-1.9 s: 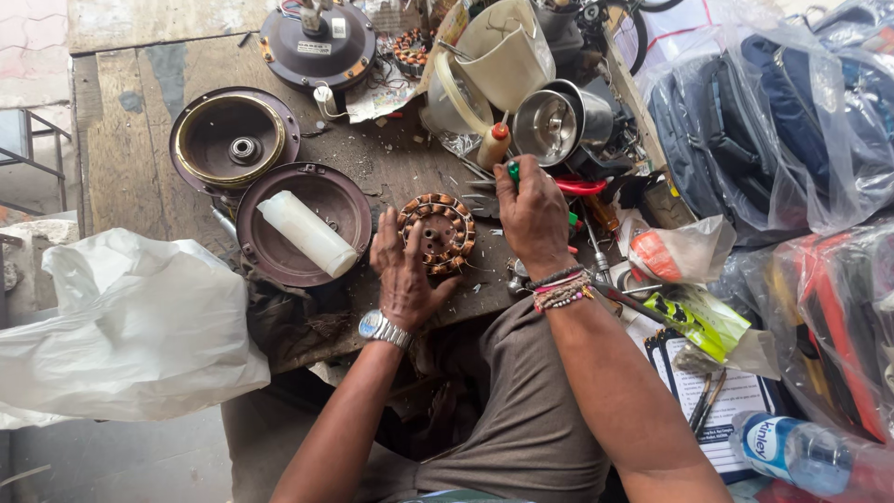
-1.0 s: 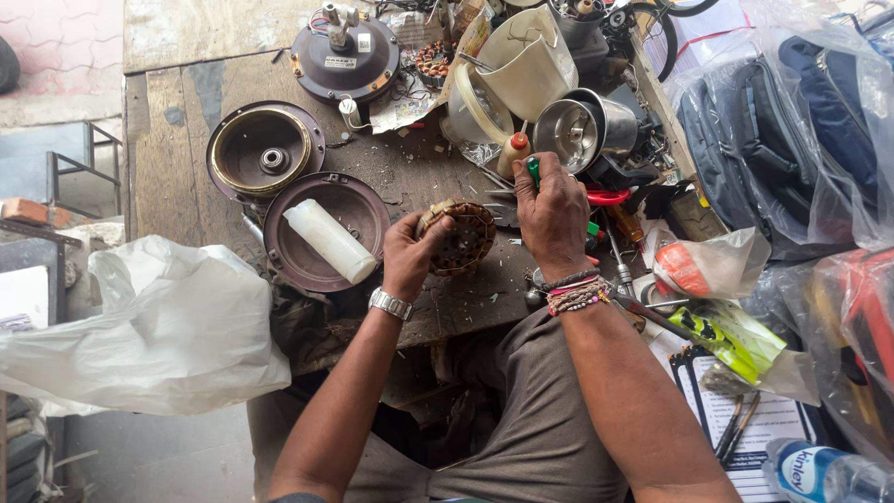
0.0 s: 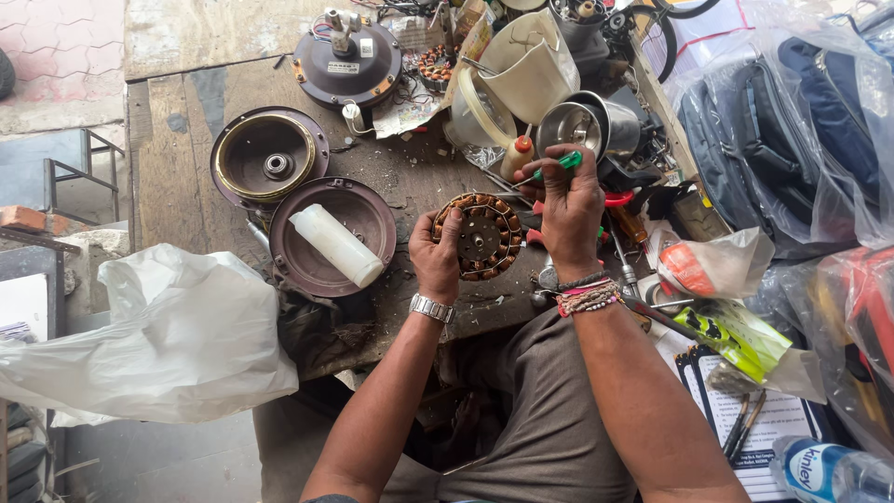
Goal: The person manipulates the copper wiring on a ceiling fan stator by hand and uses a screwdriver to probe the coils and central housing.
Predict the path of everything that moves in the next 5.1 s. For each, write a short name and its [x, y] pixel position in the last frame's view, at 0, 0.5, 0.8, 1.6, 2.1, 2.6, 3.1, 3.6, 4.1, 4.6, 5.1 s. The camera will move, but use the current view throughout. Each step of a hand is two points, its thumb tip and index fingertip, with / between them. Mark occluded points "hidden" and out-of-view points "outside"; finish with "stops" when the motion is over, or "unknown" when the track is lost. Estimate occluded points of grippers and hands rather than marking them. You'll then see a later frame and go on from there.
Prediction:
small green-handled screwdriver: [552, 169] [537, 179] [531, 180] [526, 182] [527, 182] [528, 181] [529, 180] [527, 183] [504, 197] [527, 184] [511, 188]
right hand: [548, 162]/[546, 153] [520, 173]/[535, 154] [517, 175]/[531, 156] [509, 182]/[532, 164] [510, 180]/[530, 165] [514, 180]/[531, 166] [515, 178]/[534, 165] [507, 182]/[532, 167] [483, 196]/[508, 184] [507, 176]/[524, 171] [492, 184]/[508, 177]

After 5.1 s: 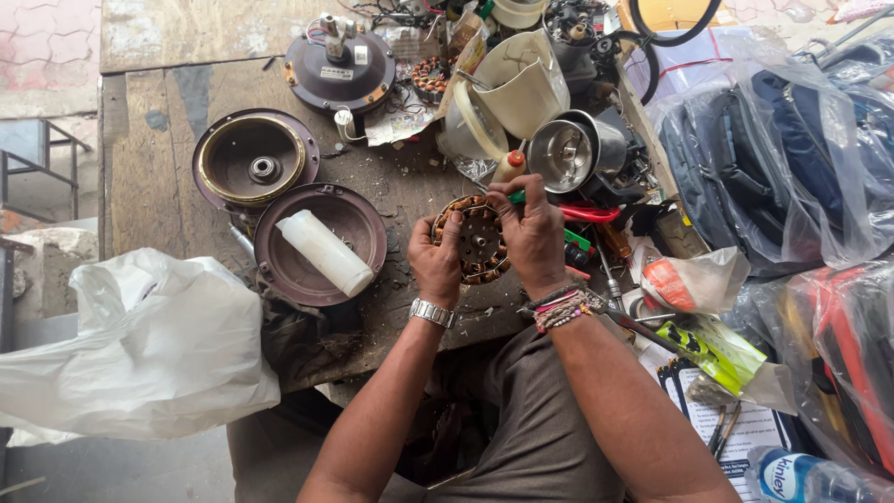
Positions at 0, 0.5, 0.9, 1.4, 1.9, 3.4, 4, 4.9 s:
copper-wound ceiling fan stator: [474, 240] [473, 241] [474, 246] [472, 248] [471, 246] [473, 252] [471, 253] [468, 264]
small green-handled screwdriver: [508, 201] [523, 200] [521, 205] [536, 205] [522, 203] [517, 211] [546, 207] [547, 199]
left hand: [455, 217]/[451, 222] [449, 219]/[449, 222] [458, 225]/[453, 228] [452, 226]/[448, 226] [451, 226]/[448, 227] [458, 229]/[452, 230] [449, 234]/[447, 234] [445, 252]/[445, 240]
right hand: [490, 197]/[506, 190] [504, 192]/[516, 191] [503, 198]/[521, 196] [520, 196]/[537, 192] [501, 198]/[520, 192] [496, 205]/[515, 200] [540, 189]/[556, 188] [533, 184]/[549, 178]

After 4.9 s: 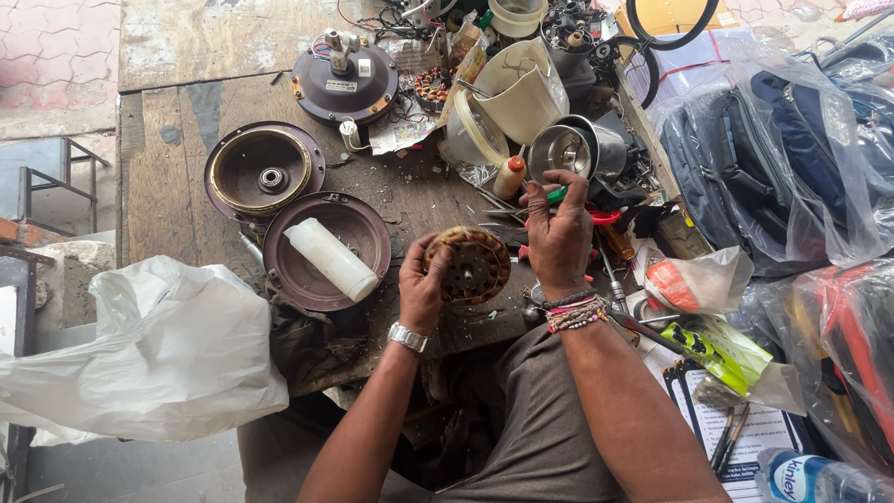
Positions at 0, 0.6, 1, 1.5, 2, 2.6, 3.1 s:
small green-handled screwdriver: [545, 200] [546, 195] [528, 211] [531, 259] [530, 265] [525, 254] [522, 255]
left hand: [445, 254]/[445, 242] [478, 284]/[473, 267] [481, 304]/[422, 248] [486, 312]/[457, 259] [489, 310]/[449, 257] stops
right hand: [531, 185]/[546, 180] [524, 185]/[545, 176] [505, 209]/[528, 194] [522, 267]/[527, 254] [523, 270]/[522, 257] [519, 260]/[518, 247] [518, 263]/[514, 247]

